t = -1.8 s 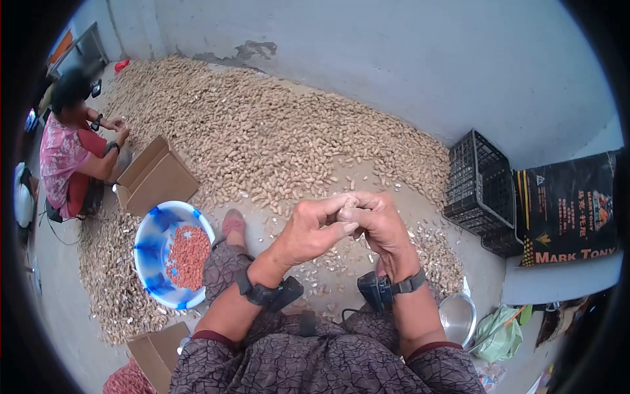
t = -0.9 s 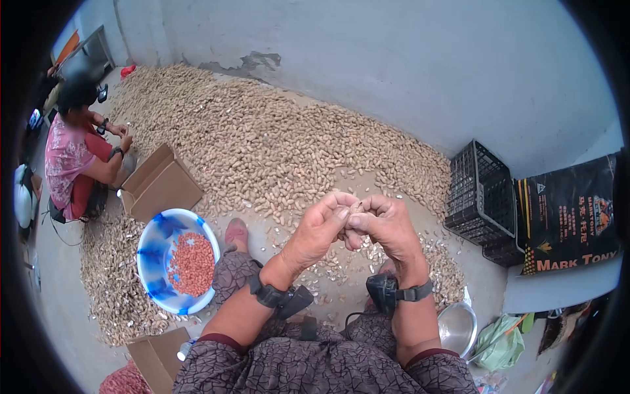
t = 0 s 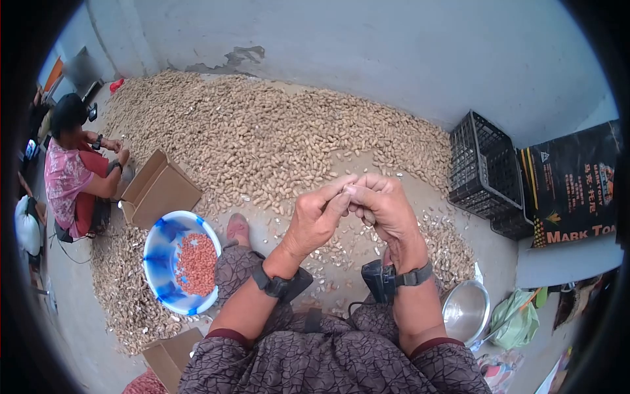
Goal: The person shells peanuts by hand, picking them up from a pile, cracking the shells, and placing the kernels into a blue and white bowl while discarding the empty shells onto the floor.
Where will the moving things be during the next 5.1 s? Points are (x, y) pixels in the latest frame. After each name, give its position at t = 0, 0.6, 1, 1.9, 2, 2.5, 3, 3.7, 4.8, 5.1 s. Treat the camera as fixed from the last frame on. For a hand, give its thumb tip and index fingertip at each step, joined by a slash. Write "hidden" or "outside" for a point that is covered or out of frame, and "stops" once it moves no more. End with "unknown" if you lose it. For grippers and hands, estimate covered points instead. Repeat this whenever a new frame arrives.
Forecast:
peanut pod: (348, 191) (340, 191) (330, 202) hidden hidden hidden hidden hidden hidden hidden
peanut pod: hidden hidden hidden hidden hidden hidden (344, 192) (342, 201) stops
left hand: (344, 193)/(353, 177) (335, 190)/(348, 187) (325, 184)/(337, 183) (364, 218)/(364, 209) (369, 218)/(371, 207) (358, 215)/(360, 202) (347, 199)/(351, 187) (340, 205)/(340, 206) (349, 212)/(351, 211) (347, 207)/(356, 210)
right hand: (352, 186)/(349, 197) (345, 191)/(342, 198) (338, 191)/(336, 197) (404, 169)/(396, 181) (386, 169)/(378, 183) (358, 176)/(354, 198) (358, 187)/(352, 196) (342, 214)/(345, 215) (351, 199)/(351, 205) (352, 198)/(354, 205)

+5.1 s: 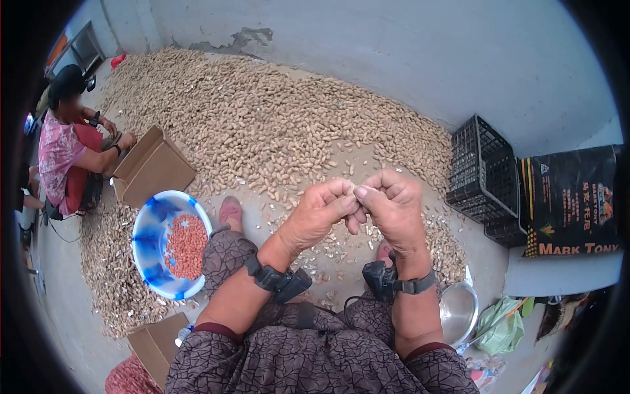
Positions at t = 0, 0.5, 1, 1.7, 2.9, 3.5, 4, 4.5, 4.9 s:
peanut pod: (355, 192) (345, 189) (332, 179) (351, 182) (343, 187) (345, 192) (346, 181) (347, 181) hidden
left hand: (355, 197)/(363, 202) (340, 185)/(355, 188) (323, 170)/(341, 170) (318, 169)/(340, 169) (341, 190)/(343, 184) (346, 196)/(347, 191) (339, 178)/(345, 180) (345, 191)/(352, 193) (343, 207)/(349, 212)
right hand: (361, 189)/(362, 196) (353, 191)/(355, 196) (398, 169)/(402, 183) (346, 191)/(354, 189) (348, 201)/(353, 195) (352, 206)/(355, 208) (354, 186)/(353, 189) (355, 190)/(352, 189) (362, 191)/(359, 190)

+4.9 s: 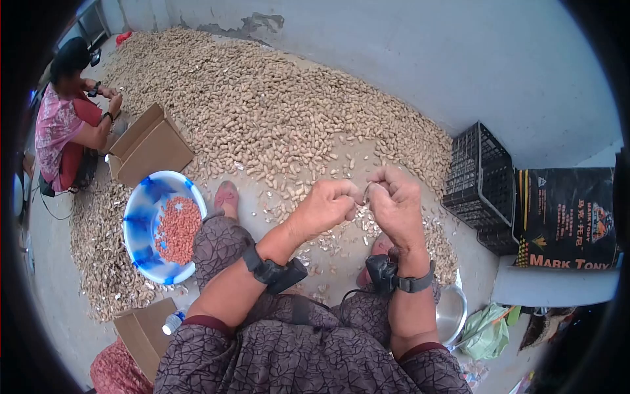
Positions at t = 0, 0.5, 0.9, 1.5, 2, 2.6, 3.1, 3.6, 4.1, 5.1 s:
peanut pod: hidden hidden (356, 184) (349, 178) (361, 179) (362, 181) (349, 174) (340, 171) (350, 176) hidden
left hand: (351, 199)/(355, 204) (369, 198)/(375, 197) (351, 180)/(353, 181) (343, 173)/(354, 179) (357, 186)/(369, 174) (345, 184)/(365, 174) (345, 171)/(356, 169) (330, 159)/(344, 164) (330, 160)/(345, 173) (310, 159)/(325, 170)
right hand: (372, 184)/(369, 183) (386, 158)/(365, 181) (369, 174)/(357, 184) (352, 183)/(357, 181) (350, 186)/(343, 172) (351, 186)/(341, 175) (349, 174)/(347, 181) (348, 174)/(345, 176) (362, 177)/(359, 178) (400, 195)/(412, 204)

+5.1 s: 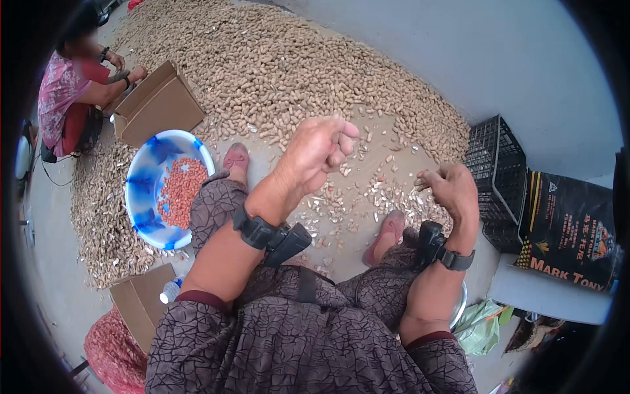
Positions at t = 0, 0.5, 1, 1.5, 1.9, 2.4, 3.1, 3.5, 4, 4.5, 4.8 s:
handful of peanut pods: hidden hidden hidden (345, 193) (345, 200) hidden hidden (355, 199) (356, 182) (357, 156) (369, 146)
peanut pod: hidden hidden hidden hidden hidden hidden hidden hidden hidden (350, 152) (358, 137)
left hand: (340, 122)/(355, 136) (313, 80)/(327, 93) (308, 91)/(320, 104) (315, 95)/(326, 107) (320, 96)/(331, 107) (322, 99)/(333, 110) (331, 102)/(341, 115) (325, 99)/(336, 111) (320, 100)/(331, 111) (324, 113)/(332, 125) (349, 125)/(355, 140)
right hand: (425, 173)/(436, 184) (356, 176)/(360, 179) (328, 199)/(330, 196) (346, 193)/(340, 190) (340, 204)/(340, 203) (343, 212)/(343, 214) (336, 205)/(341, 203) (354, 191)/(351, 192) (329, 204)/(332, 204) (357, 148)/(348, 143) (369, 126)/(358, 123)

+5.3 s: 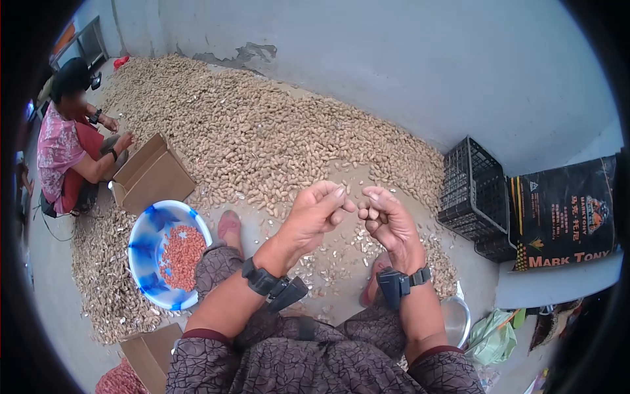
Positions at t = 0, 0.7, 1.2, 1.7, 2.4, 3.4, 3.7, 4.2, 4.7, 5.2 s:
peanut pod: (365, 204) (376, 209) (377, 210) (375, 208) (375, 203) (382, 210) (371, 192) (388, 176) (445, 218) hidden
left hand: (342, 192)/(351, 196) (378, 220)/(386, 211) (384, 226)/(388, 222) (383, 220)/(385, 226) (382, 210)/(384, 221) (385, 226)/(392, 212) (376, 202)/(389, 198) (367, 189)/(374, 176) (352, 199)/(360, 199) (334, 210)/(341, 210)
right hand: (368, 194)/(360, 191) (370, 216)/(360, 197) (375, 211)/(363, 202) (372, 205)/(359, 200) (374, 199)/(363, 199) (379, 211)/(367, 203) (380, 194)/(367, 193) (391, 182)/(387, 186) (448, 219)/(444, 222) (452, 253)/(450, 254)

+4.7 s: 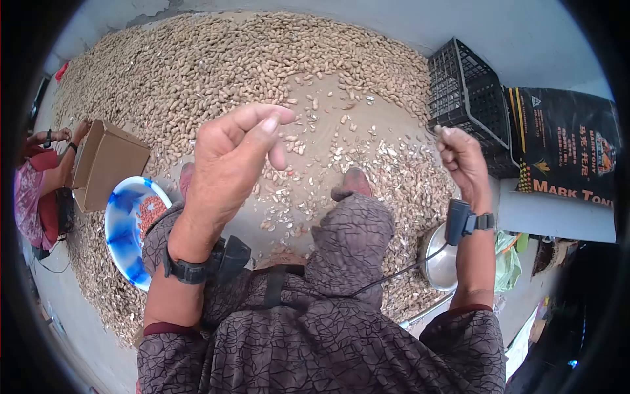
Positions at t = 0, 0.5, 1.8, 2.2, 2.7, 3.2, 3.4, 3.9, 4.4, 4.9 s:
peanut pod: hidden hidden hidden hidden hidden hidden hidden hidden (369, 170) (299, 145)
left hand: (276, 122)/(294, 118) (262, 142)/(277, 138) (298, 147)/(307, 151) (310, 153)/(318, 158) (303, 160)/(311, 165) (297, 155)/(304, 161) (297, 159)/(303, 166) (294, 153)/(302, 159) (338, 165)/(347, 158) (299, 157)/(308, 138)
right hand: (443, 132)/(438, 136) (451, 173)/(448, 174) (369, 201)/(368, 203) (371, 202)/(368, 205) (366, 206)/(366, 205) (364, 207)/(366, 203) (364, 204)/(365, 202) (378, 193)/(378, 195) (377, 167)/(367, 170) (313, 138)/(308, 141)

